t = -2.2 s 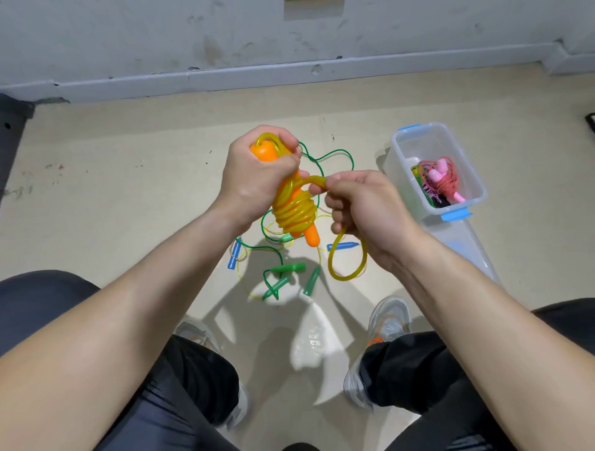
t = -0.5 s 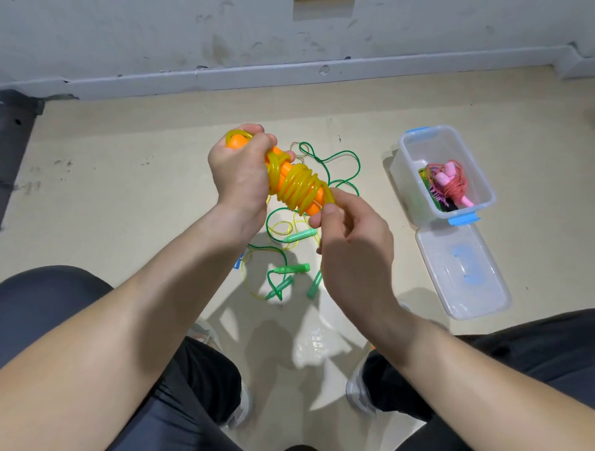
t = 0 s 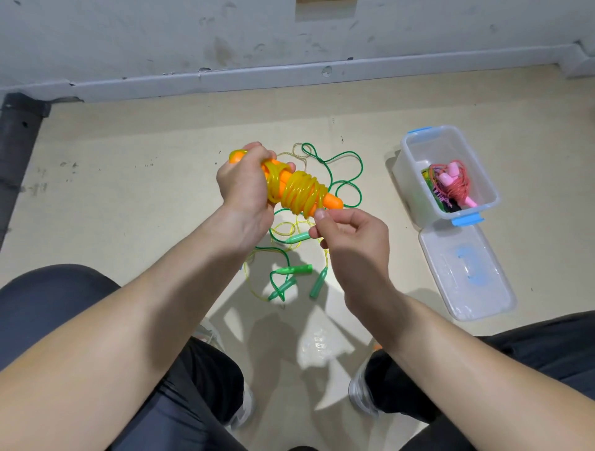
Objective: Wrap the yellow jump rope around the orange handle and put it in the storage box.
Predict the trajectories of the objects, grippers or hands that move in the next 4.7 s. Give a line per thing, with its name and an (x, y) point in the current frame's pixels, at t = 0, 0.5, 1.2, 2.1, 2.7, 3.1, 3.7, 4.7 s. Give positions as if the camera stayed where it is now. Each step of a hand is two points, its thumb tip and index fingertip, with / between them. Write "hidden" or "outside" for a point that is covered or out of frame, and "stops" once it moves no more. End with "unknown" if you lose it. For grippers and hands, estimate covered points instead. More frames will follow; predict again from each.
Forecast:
yellow jump rope with orange handles: (297, 189) (299, 193) (301, 204) (307, 227) (303, 201) (282, 186) stops
left hand: (277, 159)/(270, 155) (286, 166)/(286, 166) (296, 170)/(289, 168) (315, 192)/(311, 179) (296, 161)/(291, 152) (263, 154)/(255, 151) (270, 159)/(267, 159) (263, 163)/(262, 163)
right hand: (316, 210)/(318, 221) (321, 215)/(335, 221) (322, 227)/(324, 236) (332, 254)/(338, 246) (348, 227)/(338, 237) (331, 206)/(327, 226) (388, 159)/(389, 193) (295, 218)/(319, 240)

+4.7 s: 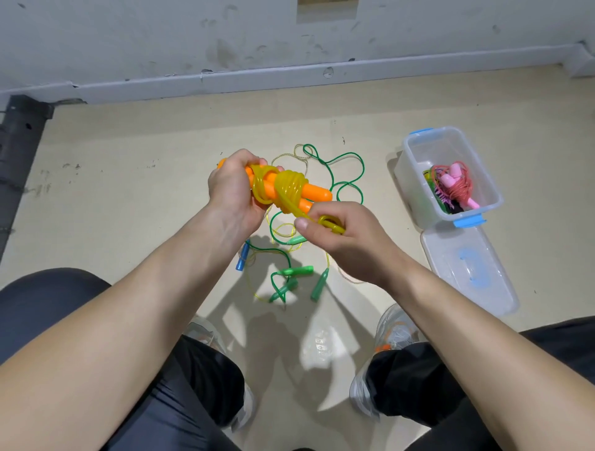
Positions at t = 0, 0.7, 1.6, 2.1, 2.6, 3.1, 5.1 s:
yellow jump rope with orange handles: (285, 189) (294, 198) (299, 223) (310, 253) (315, 253) (314, 246) (318, 248)
left hand: (264, 164)/(262, 165) (281, 163)/(272, 161) (302, 186)/(298, 177) (325, 221)/(328, 209) (333, 228)/(337, 207) (322, 217)/(335, 191) (320, 200)/(324, 202)
right hand: (295, 220)/(319, 242) (318, 225)/(321, 236) (317, 240)/(329, 243) (345, 192)/(358, 215) (361, 189)/(348, 178) (385, 173)/(317, 177) (331, 158)/(304, 165)

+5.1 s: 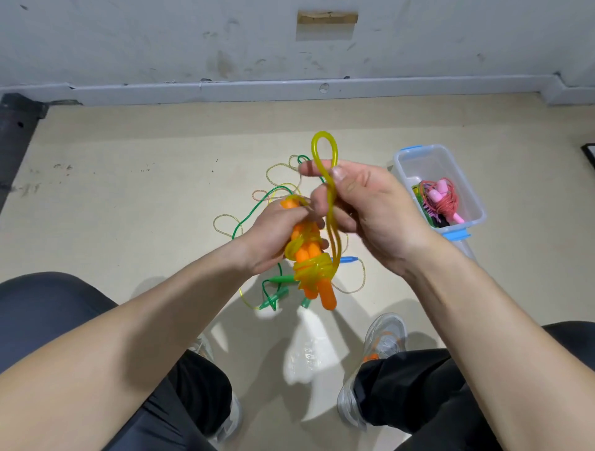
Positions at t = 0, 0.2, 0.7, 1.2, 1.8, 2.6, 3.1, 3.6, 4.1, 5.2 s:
yellow jump rope with orange handles: (312, 256) (315, 250) (315, 246) (315, 246) (312, 244) (315, 247) (314, 251) (322, 238) (316, 235) (315, 242)
left hand: (315, 210)/(319, 212) (326, 195)/(320, 208) (293, 167)/(313, 190) (287, 171)/(302, 193) (297, 190)/(302, 202) (311, 191)/(315, 204) (315, 198)/(320, 210) (312, 213)/(321, 219) (321, 214)/(315, 220) (306, 208)/(308, 215)
right hand: (328, 171)/(302, 176) (345, 163)/(321, 183) (320, 186)/(307, 198) (324, 199)/(342, 224) (319, 215)/(329, 236) (316, 225)/(325, 231) (317, 232)/(334, 230) (328, 230)/(332, 222) (334, 233)/(334, 224) (329, 246)/(321, 222)

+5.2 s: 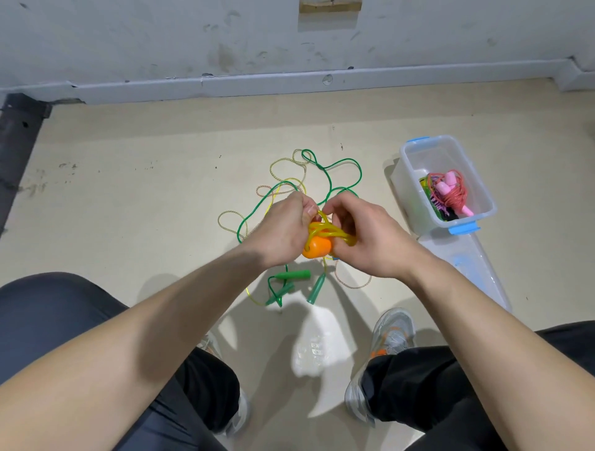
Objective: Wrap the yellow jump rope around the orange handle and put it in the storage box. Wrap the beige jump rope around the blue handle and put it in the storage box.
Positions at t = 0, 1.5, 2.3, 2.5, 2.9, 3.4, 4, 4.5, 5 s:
yellow jump rope with orange handles: (321, 238) (309, 260) (316, 290) (316, 279) (310, 275) (367, 230) (440, 187) (427, 200) (432, 166)
left hand: (310, 203)/(313, 210) (339, 215)/(326, 218) (348, 256)/(334, 247) (342, 237)/(324, 232) (346, 235)/(328, 233) (396, 179)/(387, 189) (461, 141)/(455, 145) (434, 169)/(421, 172) (407, 155)/(401, 157)
right hand: (334, 242)/(326, 218) (331, 199)/(336, 206) (350, 182)/(355, 197) (348, 175)/(353, 188) (336, 211)/(338, 220) (393, 166)/(391, 168) (453, 169)/(453, 175) (429, 199)/(449, 195) (425, 181)/(429, 178)

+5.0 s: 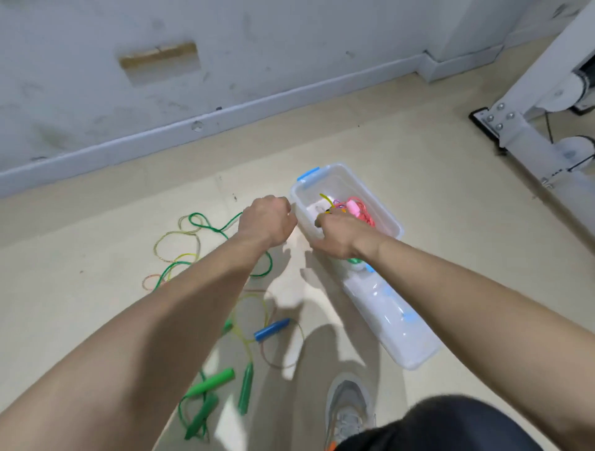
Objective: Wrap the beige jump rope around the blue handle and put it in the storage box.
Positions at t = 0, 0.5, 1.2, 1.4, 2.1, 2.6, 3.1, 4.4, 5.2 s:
yellow jump rope with orange handles: (328, 204) (338, 242) stops
beige jump rope with blue handles: (167, 274) (167, 274) (267, 317) (258, 308) (102, 295) (159, 292) (96, 265) (171, 265) (120, 234)
left hand: (287, 213)/(285, 213) (195, 338)/(196, 344) (254, 348)/(250, 314) (249, 332)/(250, 309) (99, 352)/(62, 373) (106, 364)/(104, 392) outside outside outside
right hand: (315, 241)/(321, 231) (264, 332)/(264, 325) (266, 334)/(269, 331) (254, 338)/(259, 335) (196, 335)/(193, 352) (138, 225)/(125, 250) (202, 416)/(204, 447) (139, 419)/(120, 428) (192, 307)/(184, 283)

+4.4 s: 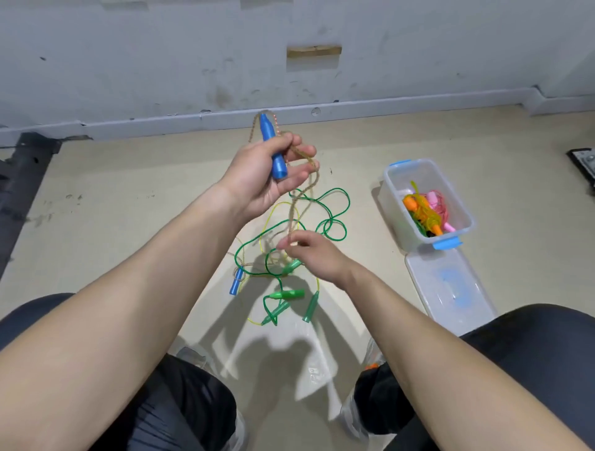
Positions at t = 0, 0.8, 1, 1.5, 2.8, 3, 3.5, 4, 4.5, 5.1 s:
beige jump rope with blue handles: (297, 191) (273, 158) (297, 150) (252, 191) (286, 150) (267, 172) (328, 239) (310, 222) (292, 210) (295, 213)
left hand: (289, 137)/(296, 141) (266, 122)/(269, 122) (292, 109)/(297, 108) (263, 177)/(262, 181) (268, 108)/(272, 110) (270, 160)/(271, 163) (326, 242)/(330, 248) (314, 207)/(319, 211) (281, 182)/(287, 183) (284, 181)/(291, 181)
right hand: (290, 250)/(280, 251) (332, 200)/(329, 186) (276, 243)/(261, 218) (314, 224)/(309, 236) (305, 264)/(300, 271) (315, 218)/(307, 221) (349, 161)/(346, 162) (354, 174)/(350, 187) (301, 253)/(305, 248) (299, 251)/(296, 255)

